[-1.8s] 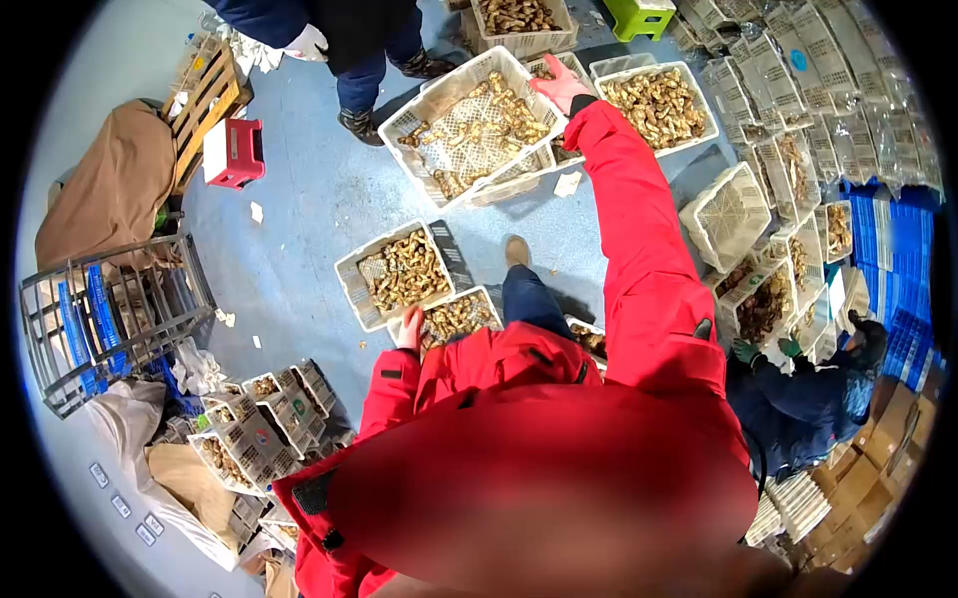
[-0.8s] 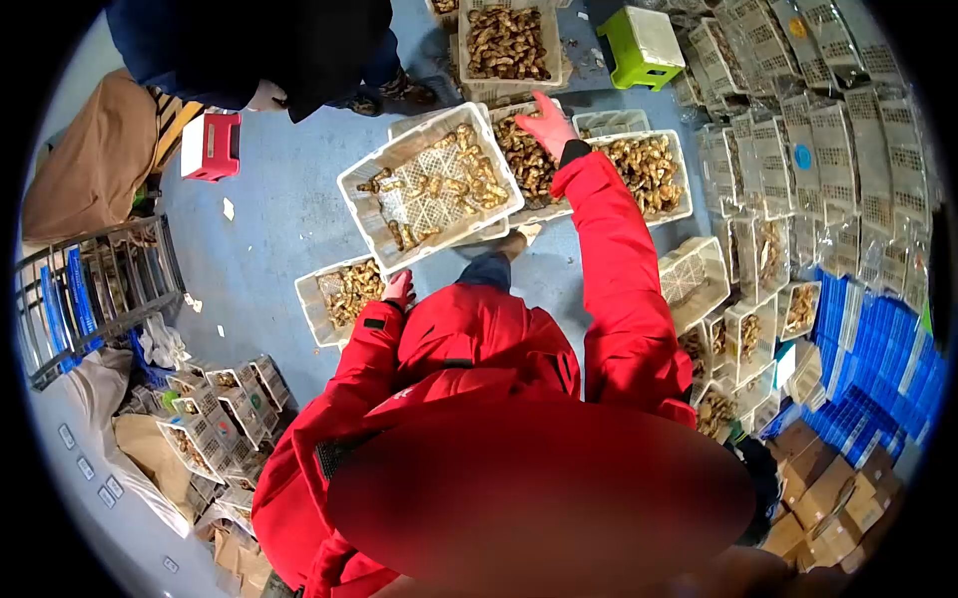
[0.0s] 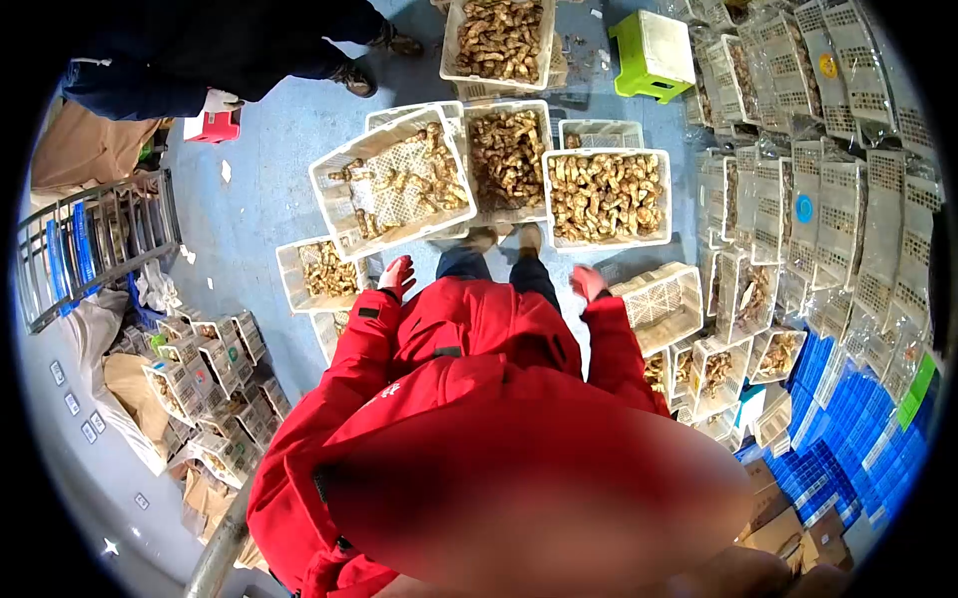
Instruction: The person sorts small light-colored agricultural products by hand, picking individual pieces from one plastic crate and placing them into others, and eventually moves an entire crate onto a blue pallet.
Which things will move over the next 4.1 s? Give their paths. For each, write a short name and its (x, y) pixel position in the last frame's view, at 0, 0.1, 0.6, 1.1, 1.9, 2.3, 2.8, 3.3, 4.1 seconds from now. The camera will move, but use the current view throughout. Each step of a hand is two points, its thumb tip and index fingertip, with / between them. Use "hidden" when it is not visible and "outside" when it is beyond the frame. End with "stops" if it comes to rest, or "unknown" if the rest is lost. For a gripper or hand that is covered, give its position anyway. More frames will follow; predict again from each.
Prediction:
white mushroom crate with blue sticker: (498, 40) (498, 40) (498, 40) (498, 40) (498, 40) (498, 40) (526, 51) (549, 94) (560, 179)
left hand: (403, 256)/(407, 256) (411, 262)/(414, 262) (424, 289)/(426, 287) (412, 294)/(416, 294) (402, 290)/(410, 291) (423, 340)/(430, 340) (443, 352)/(453, 356) (432, 323)/(440, 325) (417, 294)/(423, 296)
right hand: (575, 266)/(572, 267) (581, 248)/(577, 247) (581, 213)/(574, 209) (563, 153)/(553, 150) (543, 159)/(539, 162) (527, 98)/(519, 105) (515, 71)/(510, 73) (578, 110)/(572, 114) (577, 275)/(571, 288)

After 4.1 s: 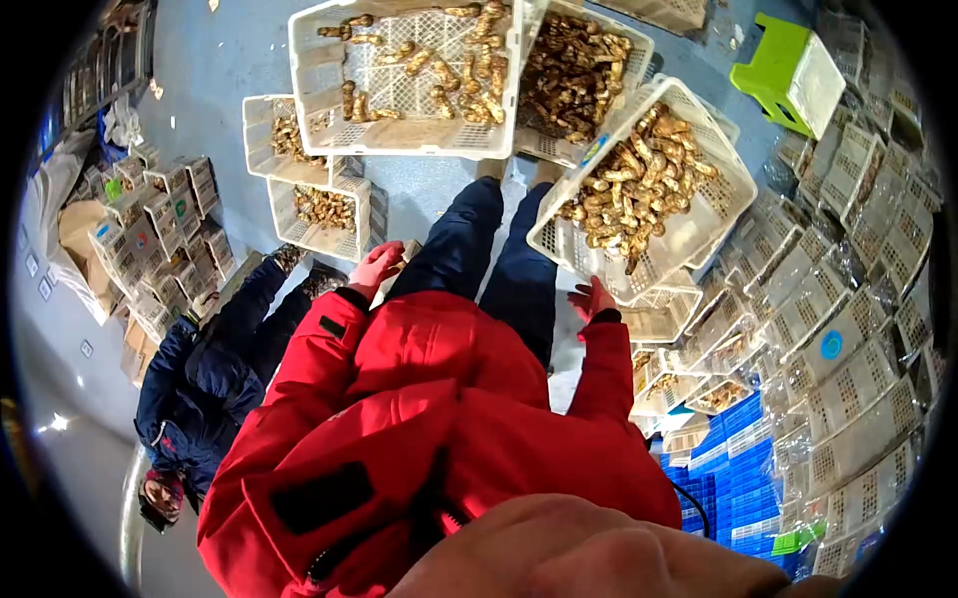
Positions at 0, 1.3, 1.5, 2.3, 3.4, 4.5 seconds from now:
white plastic crate with few mushrooms: (407, 75) (407, 75) (407, 75) (407, 75) (415, 81) (495, 218)
pale long-stemmed mushroom: hidden hidden (418, 63) (334, 122) hidden hidden
left hand: (390, 249)/(398, 245) (380, 297)/(395, 292) (382, 295)/(398, 290) (390, 305)/(400, 299) (375, 291)/(388, 284) (503, 490)/(521, 428)
right hand: (594, 274)/(578, 280) (453, 58)/(472, 54) (412, 68)/(423, 57) (329, 121)/(331, 110) (421, 145)/(416, 139) (553, 309)/(537, 311)

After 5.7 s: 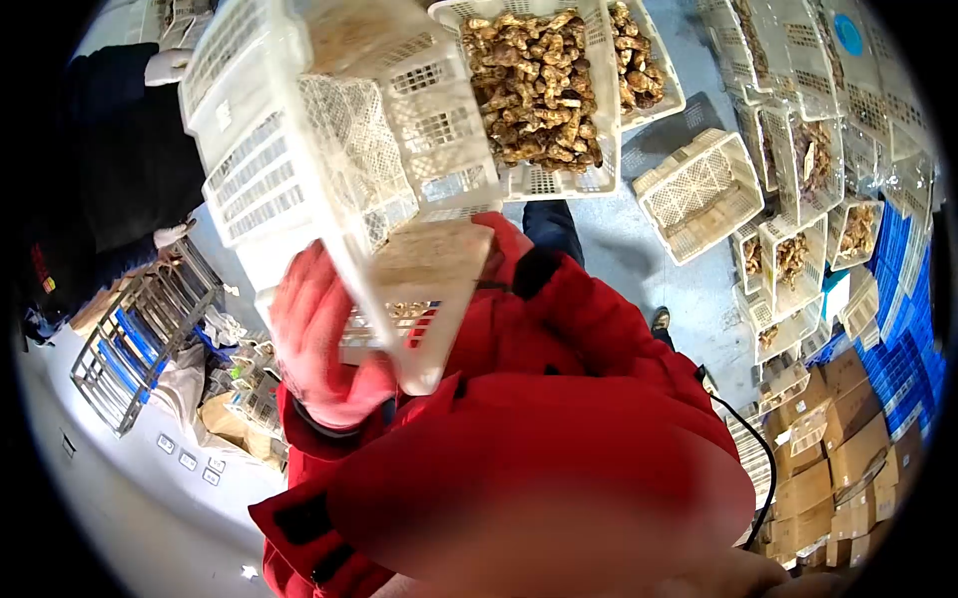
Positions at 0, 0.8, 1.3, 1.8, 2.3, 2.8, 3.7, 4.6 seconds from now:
white plastic crate with few mushrooms: (352, 172) (333, 222) (336, 162) stops
thick cream-colored mushroom: hidden hidden hidden hidden (560, 98) (459, 153) (470, 158) (461, 148)
left hand: (377, 342)/(340, 272) (343, 311)/(350, 308) (366, 236)/(385, 234) (419, 231)/(434, 234) (439, 227)/(451, 231) (470, 158)/(479, 154) (476, 174)/(496, 169) (456, 149)/(469, 142)
right hand: (476, 215)/(473, 230) (393, 167)/(393, 167) (514, 104)/(544, 100) (555, 136)/(568, 129) (558, 101)/(567, 88) (493, 151)/(489, 136) (546, 93)/(544, 76) (529, 101)/(542, 77)

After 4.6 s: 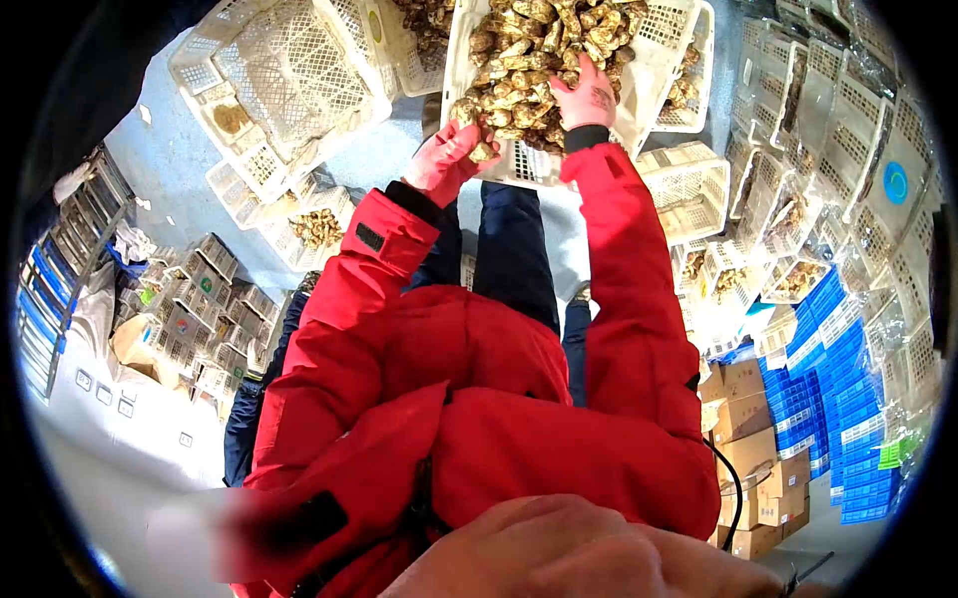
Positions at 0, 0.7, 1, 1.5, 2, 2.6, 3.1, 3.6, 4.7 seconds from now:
thick cream-colored mushroom: (473, 130) (441, 124) (425, 136) (337, 188) hidden hidden hidden hidden hidden
small tan mushroom: hidden hidden hidden hidden hidden hidden hidden outside (458, 86)
left hand: (468, 133)/(484, 122) (423, 122)/(452, 104) (419, 131)/(433, 113) (337, 196)/(334, 169) (258, 251)/(264, 246) (385, 188)/(408, 176) (401, 183)/(422, 177) (402, 173)/(421, 169) (444, 67)/(476, 69)
right hand: (561, 80)/(588, 58) (581, 103)/(585, 86) (495, 117)/(485, 100) (446, 115)/(441, 105) (447, 100)/(442, 86) (518, 10)/outside outside outside (627, 9)/outside

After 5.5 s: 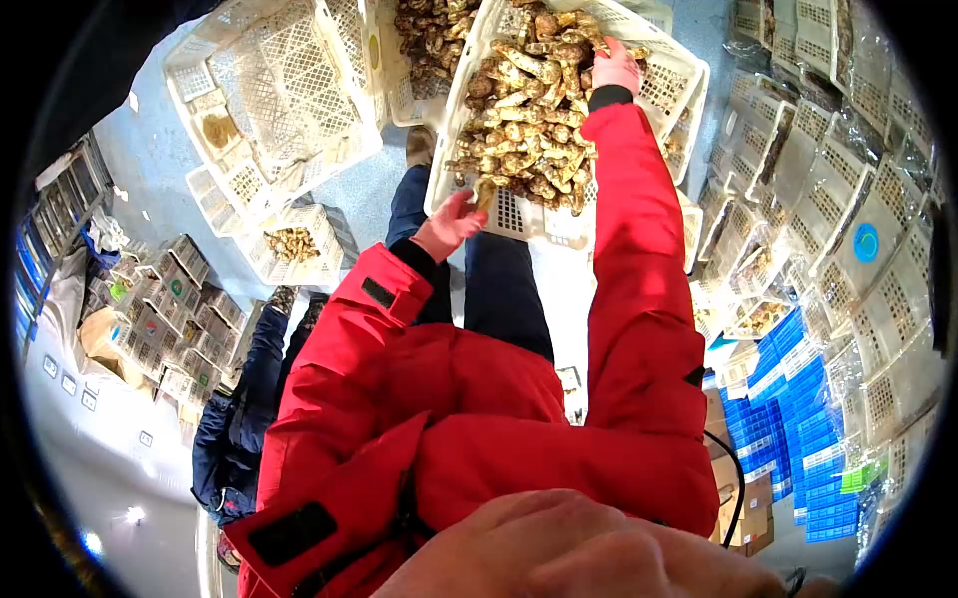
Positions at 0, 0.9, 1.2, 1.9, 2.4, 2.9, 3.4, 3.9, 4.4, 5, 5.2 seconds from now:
small tan mushroom: (485, 196) (381, 151) (267, 228) hidden hidden hidden hidden hidden hidden hidden hidden
tan round-capped mushroom: hidden hidden hidden (505, 75) (398, 143) (355, 202) (210, 256) hidden hidden hidden hidden
stubby tan mushroom: hidden hidden hidden hidden hidden hidden hidden (590, 84) (502, 179) hidden hidden
large brown-capped mushroom: hidden hidden hidden hidden hidden hidden hidden hidden hidden (589, 93) (554, 132)
left hand: (478, 215)/(480, 196) (379, 167)/(398, 158) (266, 233)/(277, 222) (291, 211)/(311, 196) (391, 167)/(411, 155) (347, 218)/(368, 211) (223, 275)/(234, 263) (361, 247)/(382, 238) (482, 157)/(501, 155) (521, 123)/(535, 115) (548, 140)/(565, 136)
right hand: (604, 53)/(613, 42) (524, 85)/(526, 65) (537, 11)/outside (491, 72)/(503, 58) (462, 194)/(455, 177) (561, 147)/(565, 132) (597, 118)/(608, 103) (586, 91)/(603, 65) (551, 124)/(557, 102) (614, 94)/(604, 67) (583, 120)/(563, 94)

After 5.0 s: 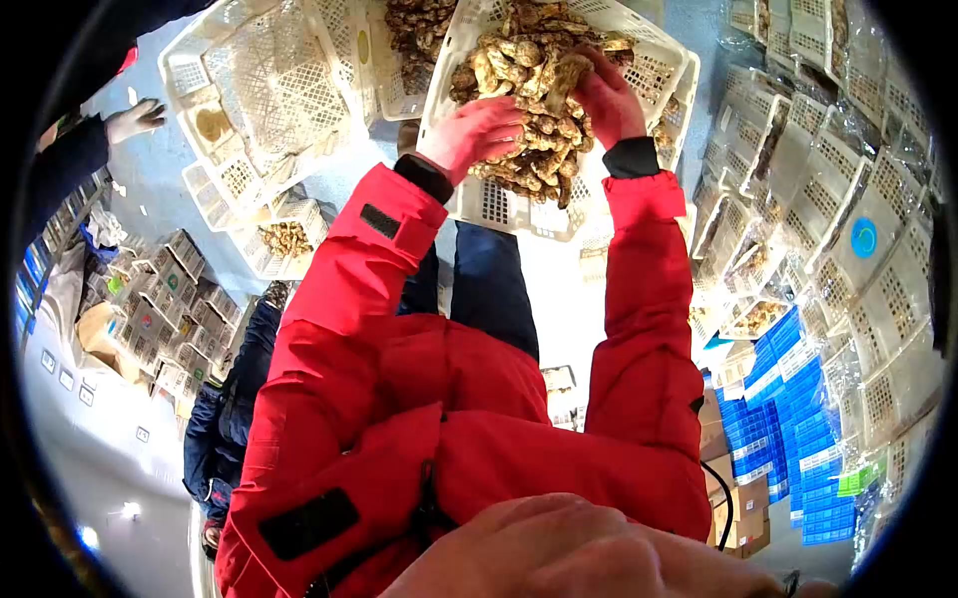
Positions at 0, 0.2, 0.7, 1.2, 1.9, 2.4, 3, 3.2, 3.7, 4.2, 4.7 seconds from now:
large brown-capped mushroom: (566, 78) (526, 117) (447, 160) (474, 94) hidden hidden hidden hidden hidden hidden hidden
left hand: (493, 110)/(510, 102) (519, 125)/(538, 122) (443, 173)/(462, 169) (463, 148)/(474, 124) (447, 201)/(460, 195) (431, 201)/(447, 196) (429, 202)/(446, 198) (427, 201)/(446, 198) (421, 202)/(438, 198) stops
right hand: (591, 77)/(581, 51) (556, 103)/(536, 79) (587, 116)/(595, 107) (564, 109)/(585, 108) (551, 69)/(587, 59) (570, 78)/(600, 73) (586, 60)/(581, 55) (609, 63)/(609, 51) (546, 90)/(563, 88) (542, 86)/(562, 71) (538, 83)/(557, 74)

